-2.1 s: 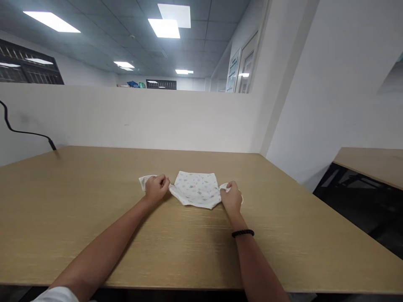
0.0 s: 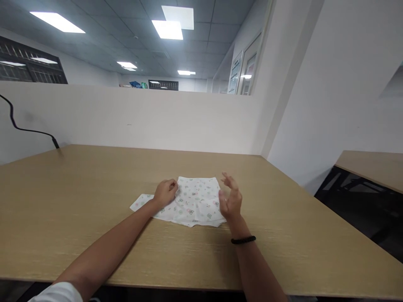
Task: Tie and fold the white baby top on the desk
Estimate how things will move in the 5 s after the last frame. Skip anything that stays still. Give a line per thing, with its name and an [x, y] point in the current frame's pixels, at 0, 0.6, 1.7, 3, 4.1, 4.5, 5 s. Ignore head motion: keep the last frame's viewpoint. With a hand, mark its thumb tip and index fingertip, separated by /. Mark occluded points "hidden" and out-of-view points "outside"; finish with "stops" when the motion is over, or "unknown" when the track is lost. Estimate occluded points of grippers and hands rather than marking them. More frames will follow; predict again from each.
left hand: [178, 187]/[178, 191] [196, 203]/[194, 201] [195, 210]/[194, 195] [187, 193]/[188, 192] [171, 231]/[180, 217] [177, 212]/[179, 210] [175, 214]/[179, 207]
right hand: [220, 192]/[223, 177] [225, 199]/[225, 203] [202, 202]/[209, 192] [209, 199]/[209, 196] [222, 231]/[214, 219] [219, 218]/[216, 215] [217, 204]/[217, 202]

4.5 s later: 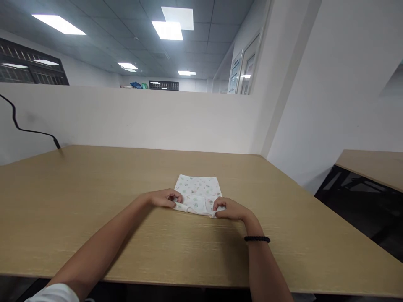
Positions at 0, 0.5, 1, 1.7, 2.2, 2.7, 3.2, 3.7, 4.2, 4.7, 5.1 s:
left hand: [175, 210]/[177, 208] [174, 212]/[178, 205] [177, 204]/[180, 199] [177, 183]/[181, 182] [179, 191]/[179, 186] [176, 190]/[173, 184] [175, 193]/[176, 185] [178, 188]/[177, 180] [177, 184]/[174, 178] [176, 188]/[175, 181] [175, 187]/[175, 184]
right hand: [218, 216]/[214, 214] [215, 202]/[216, 200] [220, 212]/[215, 209] [218, 194]/[210, 190] [214, 189]/[212, 192] [213, 191]/[215, 185] [218, 196]/[217, 190] [219, 197]/[217, 190] [221, 195]/[220, 189] [223, 196]/[221, 191] [222, 195]/[220, 194]

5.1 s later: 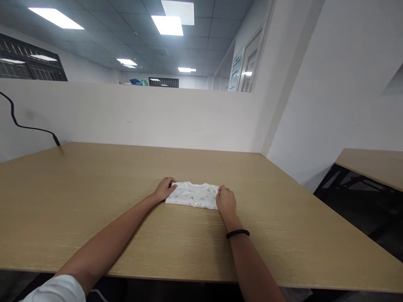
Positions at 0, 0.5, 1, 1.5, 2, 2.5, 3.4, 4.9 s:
left hand: [175, 185]/[175, 182] [189, 196]/[187, 186] [178, 190]/[175, 186] [179, 186]/[176, 179] [178, 187]/[177, 183] [180, 190]/[179, 189] [179, 187]/[175, 189] [197, 209]/[199, 193]
right hand: [222, 193]/[220, 192] [201, 196]/[204, 188] [212, 193]/[221, 189] [219, 194]/[220, 189] [220, 191]/[219, 189] [218, 190]/[216, 190] [224, 192]/[223, 193] [201, 199]/[200, 190]

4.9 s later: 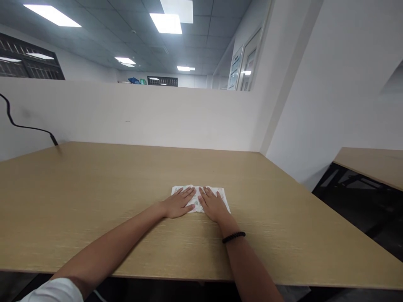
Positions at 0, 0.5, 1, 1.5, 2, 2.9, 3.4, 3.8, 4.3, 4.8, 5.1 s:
left hand: [196, 208]/[198, 192] [195, 209]/[201, 197] [194, 207]/[200, 194] [178, 188]/[180, 185] [171, 182]/[173, 179] [176, 190]/[173, 191] [174, 185]/[173, 186] [184, 190]/[187, 180] [191, 202]/[190, 189] [181, 191]/[177, 183] [178, 188]/[175, 186]
right hand: [200, 198]/[199, 189] [204, 198]/[202, 192] [209, 192]/[206, 188] [225, 192]/[226, 190] [232, 190]/[232, 187] [226, 193]/[225, 194] [226, 193]/[225, 195] [216, 188]/[215, 182] [208, 195]/[208, 188] [220, 193]/[227, 189] [221, 194]/[225, 193]

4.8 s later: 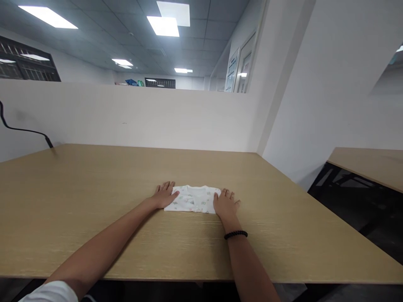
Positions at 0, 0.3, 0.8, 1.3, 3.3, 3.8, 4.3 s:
white patterned baby top: [193, 200] [192, 199] [192, 198] [199, 210] [212, 289] [212, 290] [214, 286]
left hand: [179, 192]/[174, 184] [175, 190]/[172, 188] [175, 189]/[175, 187] [190, 208]/[195, 200] [226, 285]/[218, 276] [223, 284]/[225, 277] [226, 291]/[218, 282]
right hand: [217, 194]/[224, 190] [218, 195]/[223, 194] [218, 192]/[219, 191] [210, 190]/[208, 189] unknown

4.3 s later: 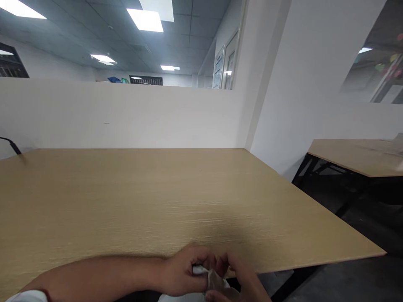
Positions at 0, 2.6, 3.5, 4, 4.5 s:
white patterned baby top: [207, 285] [219, 284] [216, 283] [215, 284] [219, 279]
left hand: [217, 289]/[209, 281] [219, 301]/[223, 295] [215, 295]/[201, 293] [220, 298]/[211, 284] [204, 294]/[208, 288]
right hand: [212, 290]/[217, 277] [233, 259]/[227, 257] [230, 261]/[224, 259] unknown

